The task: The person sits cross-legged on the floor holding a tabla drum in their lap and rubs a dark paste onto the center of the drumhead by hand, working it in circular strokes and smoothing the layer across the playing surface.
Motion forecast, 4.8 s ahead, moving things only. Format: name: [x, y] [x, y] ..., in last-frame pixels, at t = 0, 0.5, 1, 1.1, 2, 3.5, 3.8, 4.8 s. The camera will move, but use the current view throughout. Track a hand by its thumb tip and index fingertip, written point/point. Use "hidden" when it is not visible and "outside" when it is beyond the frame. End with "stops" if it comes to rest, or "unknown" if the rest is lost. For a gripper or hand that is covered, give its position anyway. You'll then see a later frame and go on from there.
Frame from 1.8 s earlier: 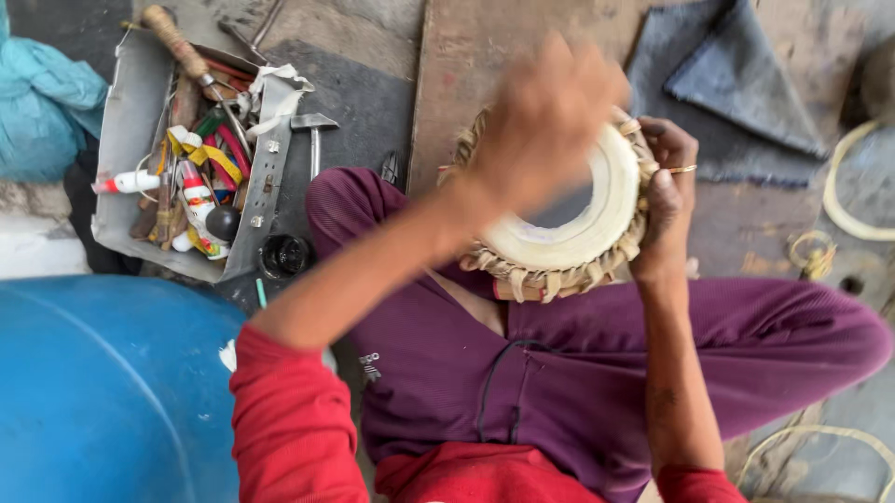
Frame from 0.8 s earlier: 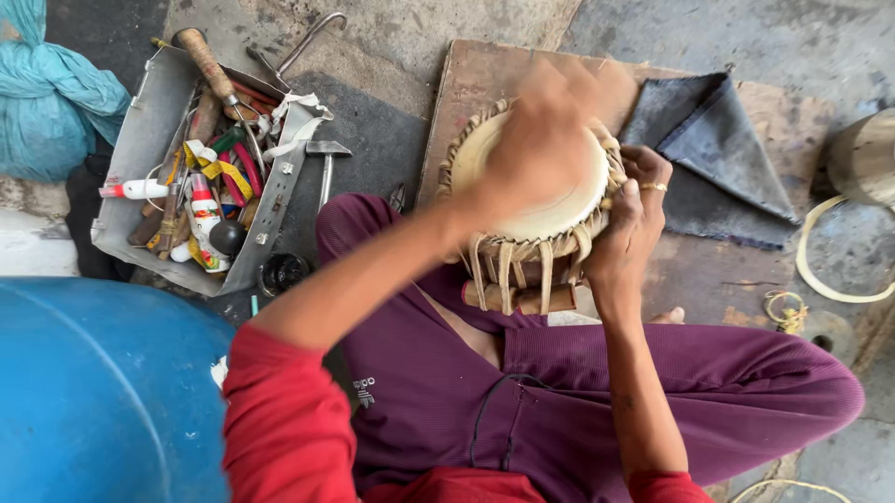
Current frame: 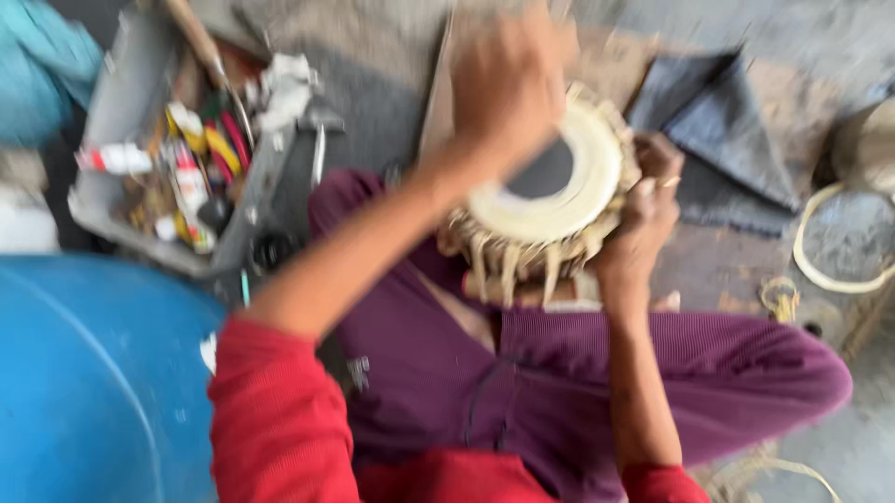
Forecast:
tabla drum: [541, 189] [496, 233] [484, 213] [496, 217] [532, 223] [521, 222] [505, 213] [499, 235]
left hand: [557, 73]/[560, 52] [503, 109]/[499, 112] [549, 152]/[543, 161] [539, 109]/[534, 117] [554, 71]/[545, 90] [605, 191]/[587, 194] [562, 175]/[559, 170] [486, 156]/[478, 158]
right hand: [644, 186]/[633, 148] [602, 213]/[596, 170] [586, 202]/[583, 161] [606, 199]/[595, 155] [650, 213]/[645, 182] [611, 233]/[616, 210] [613, 237]/[618, 214] [605, 239]/[589, 223]

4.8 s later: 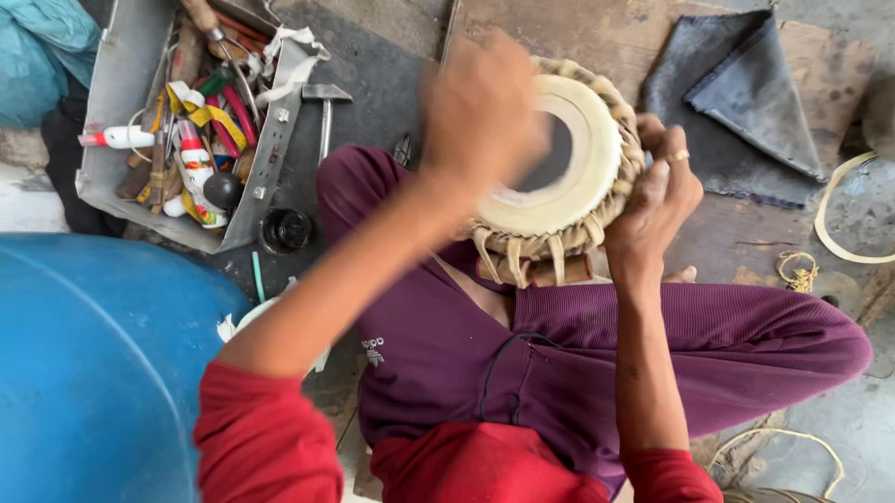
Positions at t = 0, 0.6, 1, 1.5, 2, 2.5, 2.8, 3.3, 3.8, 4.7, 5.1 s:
tabla drum: [545, 168] [603, 215] [620, 233] [629, 220] [617, 223] [614, 222] [617, 213] [619, 218] [651, 189] [684, 172] [679, 187]
smooth black polishing stone: hidden hidden [656, 142] [695, 211] [730, 273] [721, 285] [712, 286] [640, 289] hidden hidden [696, 173]
left hand: [530, 89]/[522, 91] [633, 202]/[596, 214] [712, 144]/[682, 136] [667, 173]/[655, 167] [555, 262]/[539, 189] [625, 296]/[649, 220] [628, 309]/[658, 226] [559, 269]/[561, 201] [611, 235]/[620, 193] [643, 212]/[632, 174] [651, 223]/[661, 178]
right hand: [665, 163]/[637, 156] [692, 258]/[680, 209] [637, 321]/[643, 301] [658, 288]/[711, 279] [671, 226]/[712, 232] [867, 264]/[778, 259] [854, 257]/[779, 262] [649, 292]/[627, 267] [642, 172]/[650, 190] [624, 181]/[646, 136] [710, 151]/[738, 134]

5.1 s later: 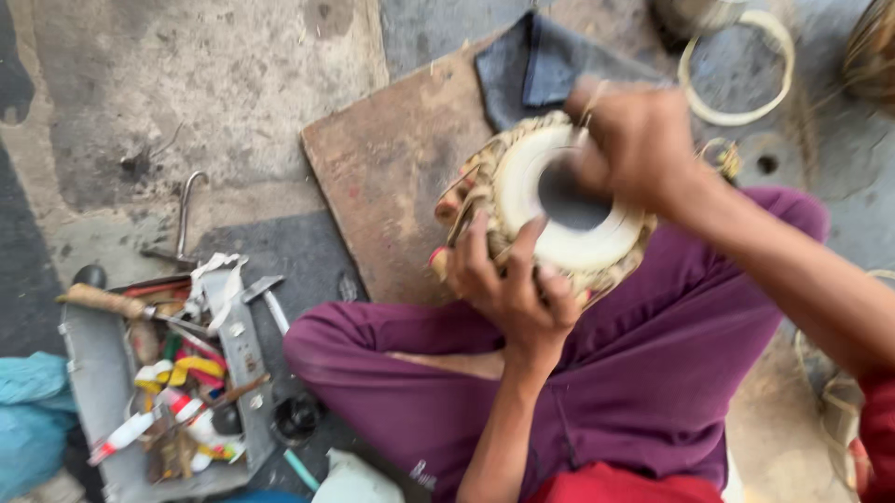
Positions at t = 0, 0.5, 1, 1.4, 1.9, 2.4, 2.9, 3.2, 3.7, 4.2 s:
tabla drum: [555, 210] [563, 188] [570, 172] [548, 193] [543, 180] [536, 165] [532, 179] [528, 168] [525, 182] [528, 239]
smooth black polishing stone: [566, 182] [588, 181] hidden hidden hidden hidden hidden [534, 136] [546, 142] [636, 109]
left hand: [555, 252]/[540, 210] [574, 242]/[564, 199] [541, 243]/[512, 198] [542, 238]/[532, 193] [525, 222]/[472, 190] [521, 182]/[474, 159] [515, 198]/[482, 170] [524, 191]/[487, 164] [521, 203]/[483, 177] [480, 287]/[451, 258]
right hand: [562, 160]/[572, 135] [599, 165]/[614, 158] [552, 213]/[566, 172] [541, 139]/[549, 86] [530, 100]/[531, 53] [499, 134]/[507, 114] [506, 77]/[517, 84] [533, 145]/[522, 114] [537, 82]/[544, 77] [643, 30]/[617, 41]

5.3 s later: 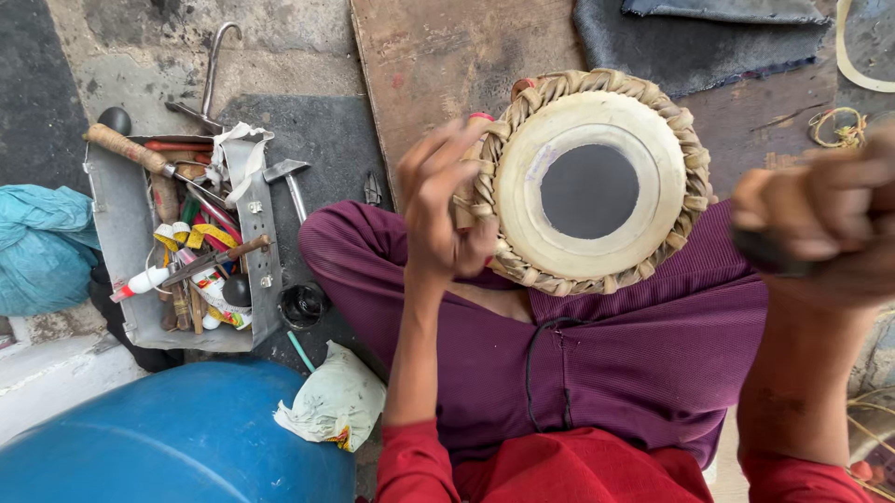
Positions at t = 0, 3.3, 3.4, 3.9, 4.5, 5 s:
tabla drum: [583, 184] [507, 158] [489, 154] [518, 160] [544, 169] [543, 172]
right hand: outside/[842, 173] [595, 169]/[596, 147] [592, 171]/[597, 144] [612, 185]/[615, 162] [647, 208]/[651, 197] [637, 216]/[640, 195]

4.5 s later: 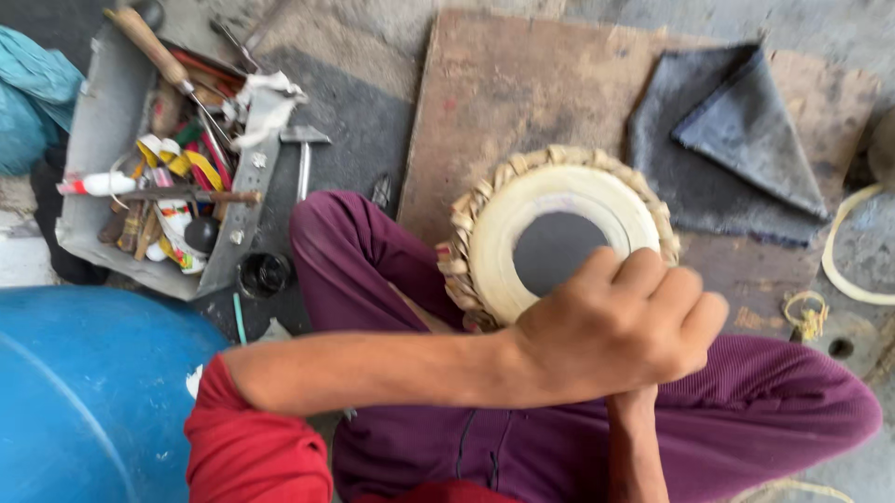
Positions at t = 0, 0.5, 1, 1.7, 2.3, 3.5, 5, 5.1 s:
tabla drum: [559, 245] [559, 248] [550, 229] [541, 234] [527, 239] [536, 238] [573, 245] [585, 271]
left hand: [648, 239]/[634, 236] [599, 142]/[583, 145] [632, 174]/[612, 178] [559, 120]/[541, 133] [497, 144]/[490, 156] [551, 135]/[542, 131] [635, 96]/[618, 91] [613, 156]/[604, 148]
right hand: [642, 321]/[643, 309] [634, 326]/[636, 304] [629, 282]/[637, 267] [620, 289]/[630, 284] [603, 284]/[619, 286] [623, 310]/[633, 295] [659, 327]/[655, 300] [664, 334]/[662, 315]

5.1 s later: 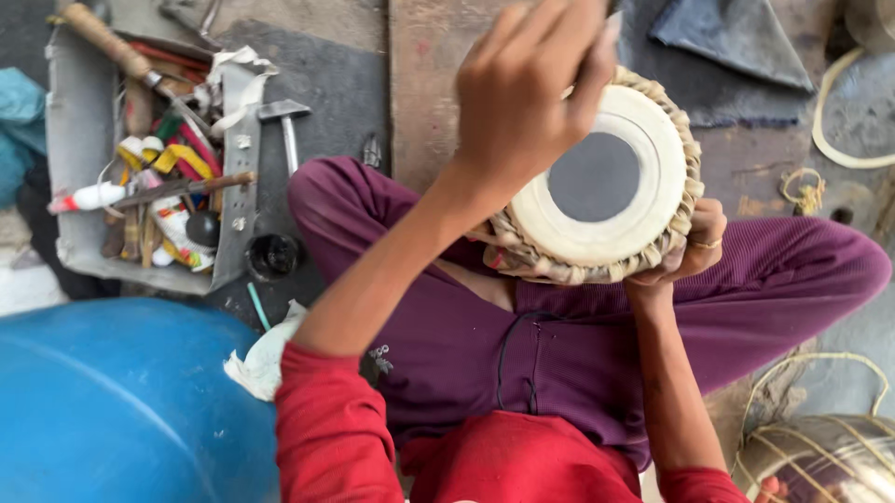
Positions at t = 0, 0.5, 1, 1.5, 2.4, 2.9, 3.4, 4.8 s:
tabla drum: [590, 179] [604, 179] [593, 177] [648, 154] [650, 125] [624, 154] [611, 139] [650, 105]
smooth black polishing stone: hidden [622, 230] [618, 205] [683, 164] [712, 150] [663, 153] hidden [674, 103]
left hand: [607, 33]/[596, 29] [656, 236]/[657, 190] [573, 217]/[512, 151] [618, 194]/[583, 133] [628, 162]/[591, 111] [576, 185]/[550, 137] [554, 172]/[516, 135] [601, 122]/[567, 92]
right hand: [677, 218]/[670, 205] [694, 239]/[706, 219] [665, 163]/[679, 114] [673, 89]/[687, 79] [704, 86]/[724, 62] [666, 99]/[699, 68] [573, 107]/[589, 75] [659, 81]/[669, 37]

